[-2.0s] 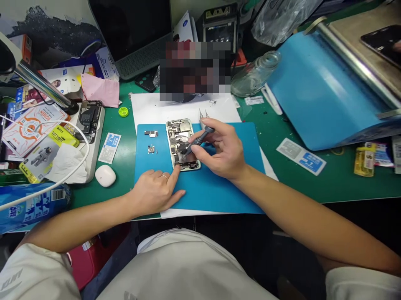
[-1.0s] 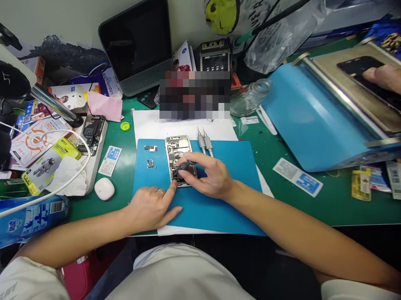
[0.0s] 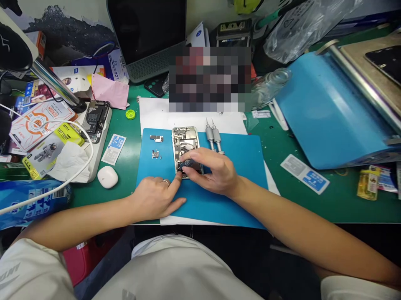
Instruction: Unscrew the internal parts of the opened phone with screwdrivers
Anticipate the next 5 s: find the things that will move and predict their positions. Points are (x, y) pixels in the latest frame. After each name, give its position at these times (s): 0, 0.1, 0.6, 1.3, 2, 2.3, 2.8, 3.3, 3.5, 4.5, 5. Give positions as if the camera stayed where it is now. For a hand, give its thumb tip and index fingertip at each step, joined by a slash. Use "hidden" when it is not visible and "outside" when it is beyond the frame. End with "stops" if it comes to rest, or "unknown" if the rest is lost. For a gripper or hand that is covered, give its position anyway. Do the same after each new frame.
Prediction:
dark gray precision screwdriver: (187, 164) (186, 166) (188, 166) (185, 165) (183, 165) (183, 164) (185, 162) (185, 163) (186, 159) (194, 150) (195, 147)
right hand: (183, 168)/(190, 156) (180, 171)/(187, 161) (180, 168)/(187, 160) (183, 167)/(187, 160) (184, 168)/(188, 158) (184, 168)/(187, 155) (182, 167)/(187, 154) (183, 167)/(187, 151) (181, 166)/(187, 149) (186, 159)/(195, 135) (186, 158)/(192, 133)

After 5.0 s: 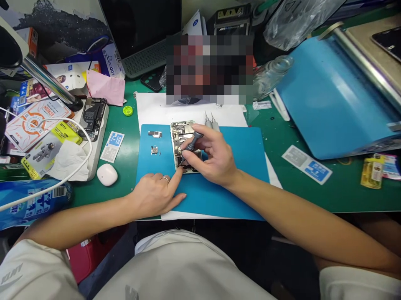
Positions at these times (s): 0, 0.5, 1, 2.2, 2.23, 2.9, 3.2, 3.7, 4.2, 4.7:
dark gray precision screwdriver: (193, 142) (193, 142) (198, 140) (231, 128) (231, 128) (207, 126) stops
silver precision screwdriver: (215, 125) (215, 125) (215, 125) (215, 125) (215, 125) (215, 125) (217, 127) (237, 123) (268, 119) (269, 116)
right hand: (184, 154)/(190, 127) (185, 151)/(190, 127) (188, 149)/(196, 122) (235, 135)/(221, 137) (235, 134)/(221, 136) (220, 143)/(216, 132) (215, 148)/(210, 133) (254, 126)/(242, 124) (305, 105)/(281, 105) (261, 114)/(270, 102)

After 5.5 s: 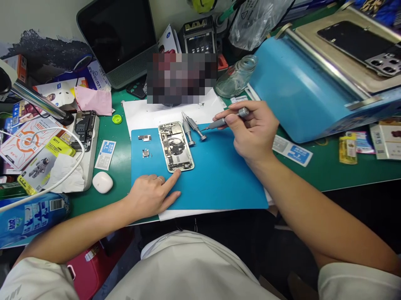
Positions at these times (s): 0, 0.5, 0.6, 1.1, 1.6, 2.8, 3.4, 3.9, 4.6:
silver precision screwdriver: (224, 121) (227, 124) (225, 126) (214, 137) (226, 120) (180, 164) stops
right hand: (226, 116)/(230, 108) (220, 123)/(225, 112) (214, 129)/(217, 120) (205, 139)/(204, 137) (213, 128)/(225, 101) (177, 169)/(182, 153) (178, 169)/(179, 156) (180, 166)/(180, 152) (176, 169)/(175, 158)

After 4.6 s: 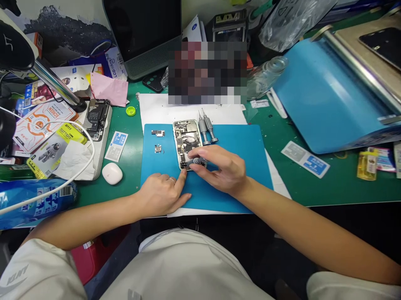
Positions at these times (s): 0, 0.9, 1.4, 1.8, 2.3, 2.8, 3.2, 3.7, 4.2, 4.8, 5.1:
silver precision screwdriver: (195, 162) (197, 162) (197, 159) (197, 160) (198, 159) (203, 152) (201, 151) (202, 151) (204, 150) (209, 148) (209, 147)
left hand: (189, 196)/(183, 172) (189, 196)/(185, 171) (189, 196)/(184, 171) (189, 196)/(185, 171) (189, 196)/(184, 171) (189, 196)/(184, 171) (190, 195)/(185, 171) (190, 192)/(183, 166) (189, 192)/(183, 166) (190, 192)/(186, 169) (187, 186)/(183, 165)
right hand: (191, 165)/(198, 153) (195, 165)/(199, 152) (194, 164)/(204, 149) (196, 164)/(203, 148) (191, 164)/(202, 146) (194, 160)/(206, 139) (192, 160)/(204, 139) (192, 159)/(205, 138) (195, 158)/(208, 136) (201, 157)/(213, 135) (199, 155)/(209, 132)

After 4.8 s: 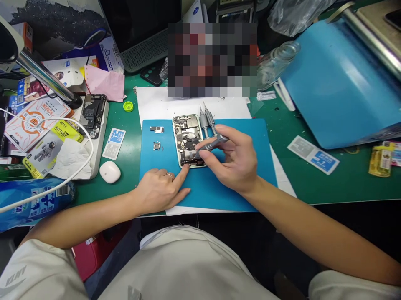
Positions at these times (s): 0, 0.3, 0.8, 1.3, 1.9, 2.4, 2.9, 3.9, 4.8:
silver precision screwdriver: (210, 146) (209, 144) (210, 139) (210, 137) (206, 139) (207, 139) (207, 141) (212, 139) (211, 139)
left hand: (189, 190)/(186, 167) (187, 184)/(182, 163) (181, 166)/(180, 154) (185, 165)/(184, 151) (182, 162)/(183, 161) (185, 166)/(187, 162) stops
right hand: (201, 154)/(214, 131) (199, 152)/(210, 128) (202, 147)/(213, 120) (203, 145)/(213, 118) (200, 147)/(207, 122) (200, 147)/(209, 121) (200, 148)/(210, 121) (204, 146)/(214, 120) (203, 145)/(211, 121)

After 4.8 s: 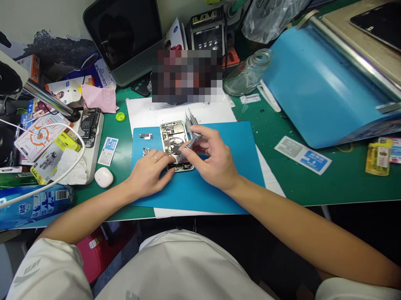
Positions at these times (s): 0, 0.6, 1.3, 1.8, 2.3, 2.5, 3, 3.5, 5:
silver precision screwdriver: (189, 145) (190, 144) (199, 140) (187, 152) (187, 152) (188, 152) (189, 151) (195, 147) (191, 149)
left hand: (174, 169)/(175, 165) (174, 169)/(176, 163) (178, 184)/(176, 178) (176, 180)/(177, 172) (176, 180)/(178, 171) (176, 179)/(177, 171) (175, 178)/(178, 172) (173, 170)/(170, 168) (171, 169)/(172, 168)
right hand: (183, 151)/(188, 129) (184, 150)/(190, 127) (189, 149)/(202, 123) (181, 160)/(184, 141) (180, 160)/(183, 140) (181, 160)/(184, 140) (181, 160)/(186, 139) (189, 154)/(200, 131) (184, 158)/(191, 135)

